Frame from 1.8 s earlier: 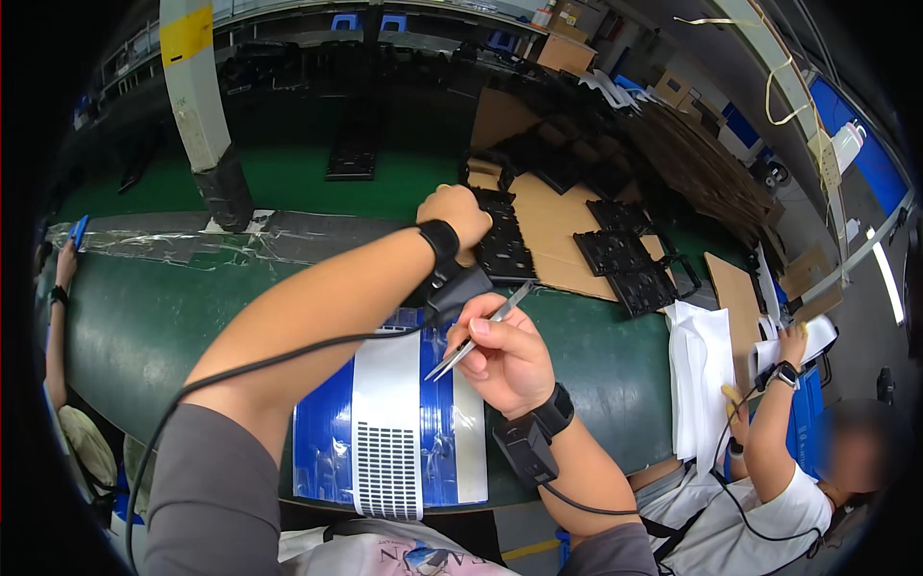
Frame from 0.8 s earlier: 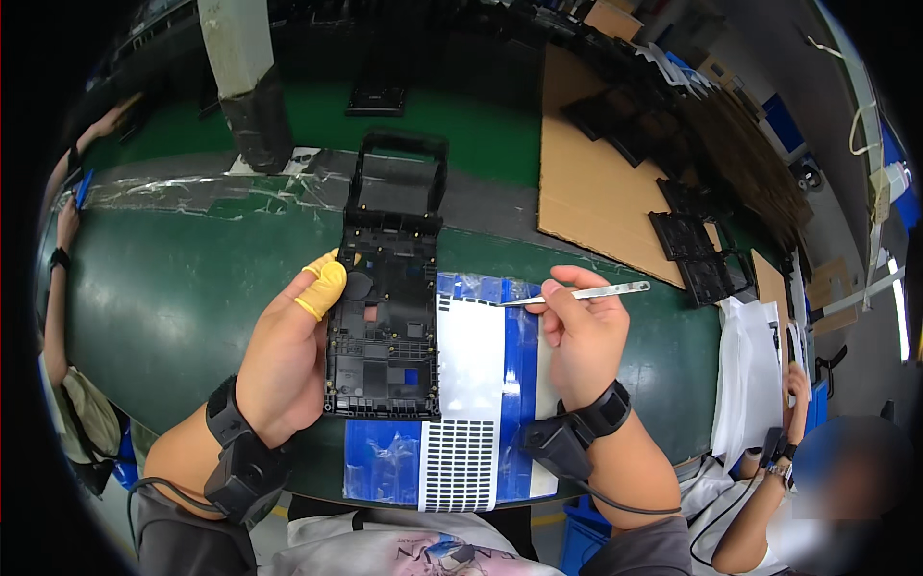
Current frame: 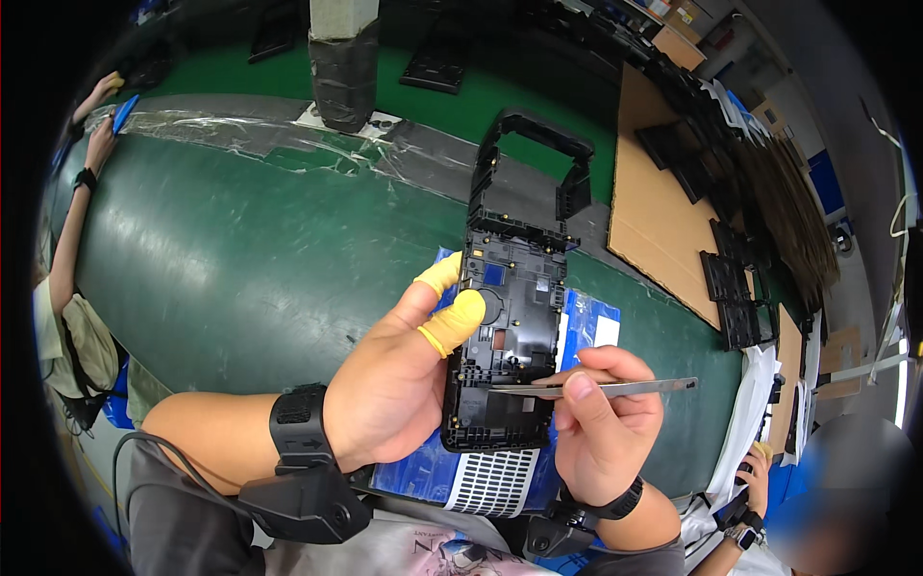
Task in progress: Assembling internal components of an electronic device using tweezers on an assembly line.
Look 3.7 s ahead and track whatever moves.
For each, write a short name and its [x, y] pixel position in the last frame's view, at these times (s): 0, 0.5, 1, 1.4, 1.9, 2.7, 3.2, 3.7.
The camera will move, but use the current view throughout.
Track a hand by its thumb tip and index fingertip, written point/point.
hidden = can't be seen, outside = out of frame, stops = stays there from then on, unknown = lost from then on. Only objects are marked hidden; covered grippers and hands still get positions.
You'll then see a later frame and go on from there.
metal tweezers: [594, 389] [593, 387] [592, 387] [653, 341] [626, 313] [599, 367] stops
black plastic device housing: [512, 291] [510, 289] [508, 286] [495, 259] [442, 238] [517, 290] [532, 295] [530, 297]
left hand: [480, 290]/[495, 257] [475, 290]/[488, 258] [489, 314]/[487, 255] [464, 367]/[457, 226] [401, 217]/[423, 194] [486, 304]/[502, 268] [495, 307]/[509, 270] [495, 320]/[509, 274]
right hand: [573, 387]/[586, 349] [574, 386]/[587, 348] [576, 378]/[585, 348] [641, 328]/[644, 306] [606, 299]/[611, 288] [585, 360]/[593, 330] [594, 352]/[602, 324] [592, 358]/[601, 327]

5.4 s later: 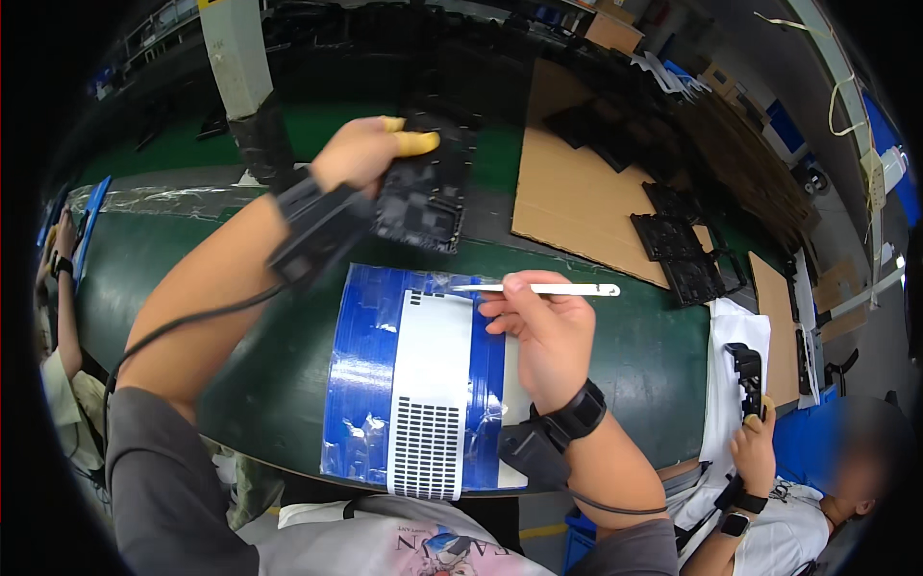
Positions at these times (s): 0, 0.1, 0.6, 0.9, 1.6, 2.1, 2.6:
metal tweezers: [537, 288] [524, 285] [522, 284] [493, 324] [475, 350] [478, 347] [494, 294]
black plastic device housing: [428, 173] [376, 205] [339, 257] [351, 268] [365, 272] [370, 261] [287, 219]
left hand: [422, 137]/[415, 134] [356, 165]/[372, 167] [310, 234]/[350, 225] [340, 256]/[373, 232] [347, 270]/[378, 240] [378, 360]/[363, 226] [281, 211]/[305, 188]
right hand: [508, 280]/[504, 276] [492, 279]/[493, 276] [494, 279]/[497, 270] [482, 321]/[485, 303] [454, 352]/[462, 327] [459, 343]/[468, 320] [469, 288]/[473, 277]

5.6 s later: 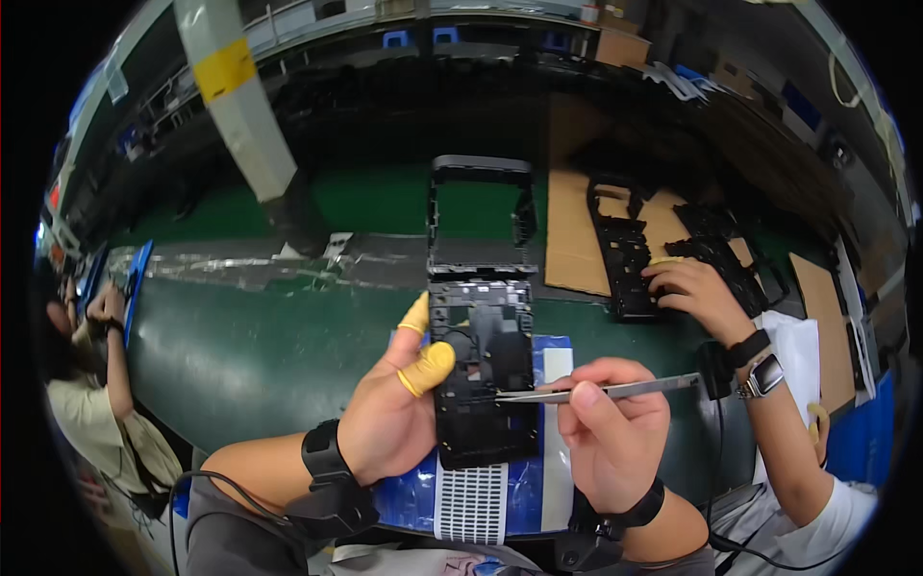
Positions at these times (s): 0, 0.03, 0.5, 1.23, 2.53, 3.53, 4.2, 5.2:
metal tweezers: [598, 392] [577, 398] [547, 402] [593, 357] [522, 332] [476, 404] [476, 401] [487, 385]
black plastic device housing: [482, 320] [471, 327] [469, 339] [446, 191] stops
black plastic device housing: [623, 252] [623, 252] [623, 252] [623, 252] [330, 330] [349, 354] [345, 351] [353, 345]
left hand: [440, 336]/[442, 284] [433, 356]/[435, 299] [409, 375]/[427, 310] [424, 153]/[384, 131] [327, 318]/[338, 291] [364, 355]/[377, 312] [362, 353]/[378, 308] [390, 426]/[362, 301]
right hand: [575, 378]/[568, 361] [562, 398]/[557, 377] [534, 404]/[539, 376] [566, 355]/[568, 331] [495, 331]/[499, 321] [459, 410]/[465, 380] [460, 407]/[464, 380] [478, 382]/[483, 359]

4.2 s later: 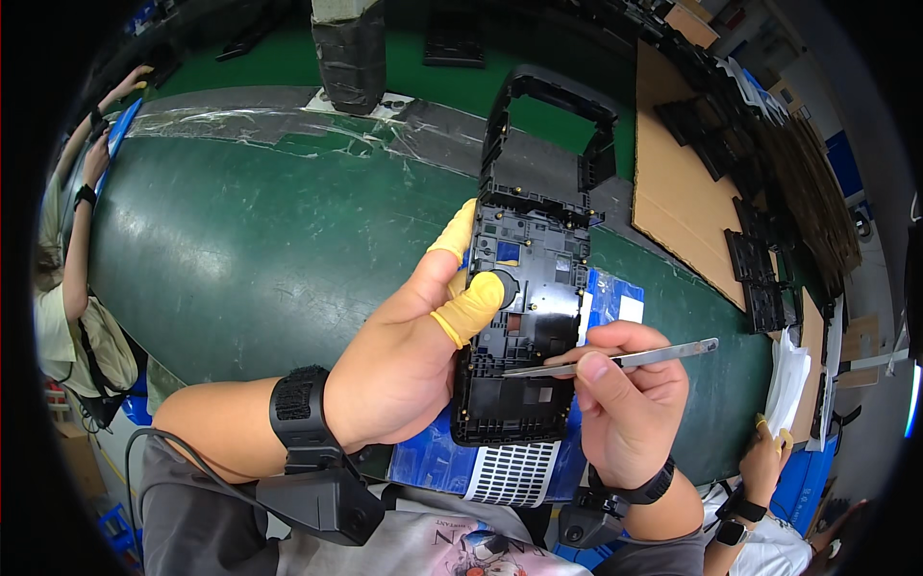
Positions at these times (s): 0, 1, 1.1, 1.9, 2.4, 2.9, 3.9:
metal tweezers: [611, 361] [624, 344] [667, 314] [623, 293] [634, 306] [616, 345] [612, 345]
black plastic device housing: [528, 268] [521, 256] [503, 221] [451, 217] [494, 247] [531, 285] [527, 284]
left hand: [500, 267]/[495, 202] [488, 374]/[478, 185] [472, 345]/[453, 157] [408, 181]/[436, 152] [461, 225]/[479, 187] [502, 281]/[510, 226] [502, 272]/[513, 225]
right hand: [590, 365]/[597, 330] [620, 339]/[623, 311] [640, 307]/[641, 288] [596, 280]/[598, 268] [622, 299]/[621, 279] [599, 346]/[605, 316] [594, 343]/[598, 316]

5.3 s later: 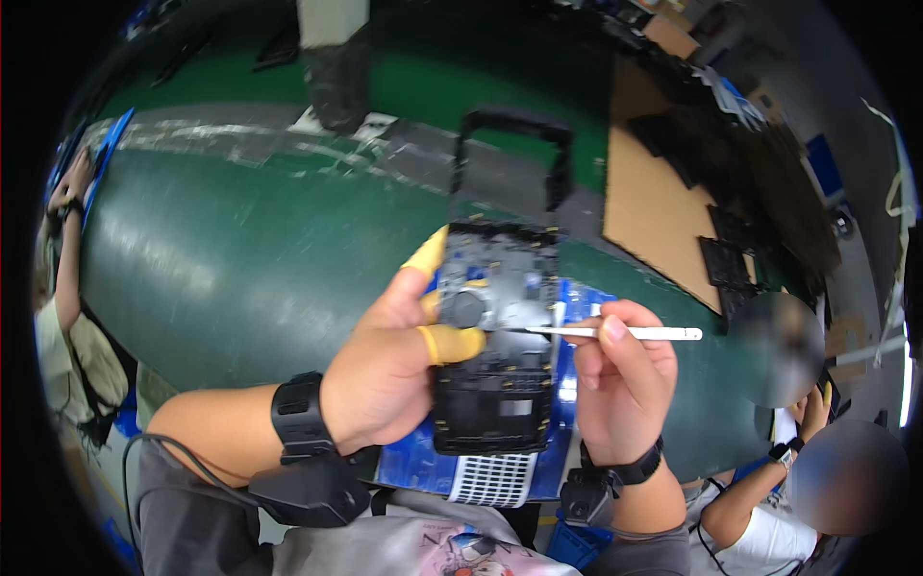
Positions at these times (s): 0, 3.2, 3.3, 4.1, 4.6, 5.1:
metal tweezers: [614, 333] [734, 254] [703, 287] [715, 310] [724, 325] [596, 312]
black plastic device housing: [725, 262] [725, 262] [725, 262] [686, 246] [590, 234] [448, 215]
right hand: [609, 324]/[604, 306] [728, 236]/[726, 233] [691, 267]/[692, 263] [735, 298]/[736, 282] [726, 321]/[717, 304] [565, 301]/[572, 293]

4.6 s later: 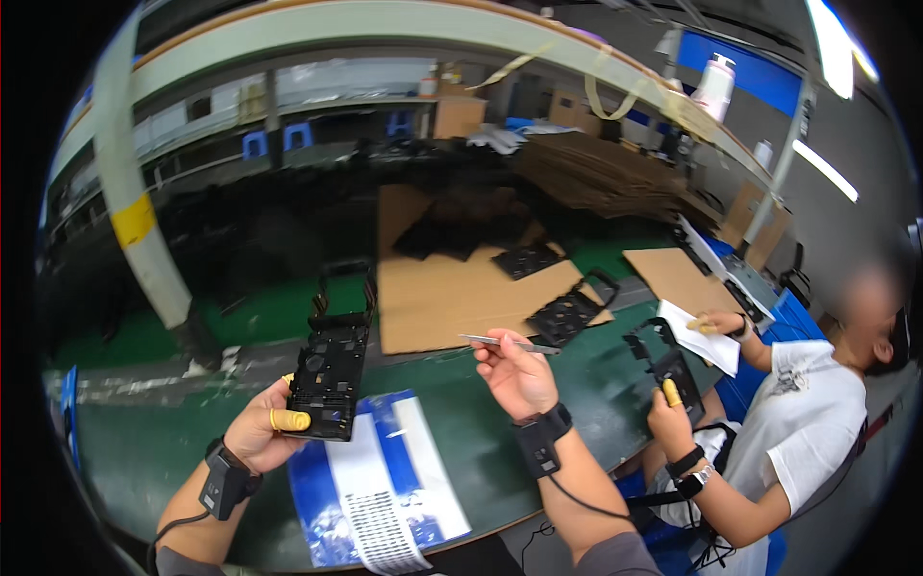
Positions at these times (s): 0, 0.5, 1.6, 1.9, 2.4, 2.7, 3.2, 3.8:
metal tweezers: [511, 343] [392, 398] [356, 444] [346, 445] [347, 446] [350, 444] [361, 429] [376, 409]
black plastic device housing: [332, 360] [239, 392] [264, 406] [268, 407] [266, 408] [267, 408] [267, 408] [255, 397]
left hand: [309, 422]/[320, 374] [254, 416]/[246, 374] [263, 421]/[269, 394] [268, 428]/[276, 396] [268, 429]/[274, 396] [267, 428]/[276, 398] [271, 430]/[274, 398] [286, 458]/[253, 385]
right hand: [509, 339]/[493, 333] [369, 403]/[375, 395] [344, 443]/[347, 426] [338, 450]/[337, 433] stops

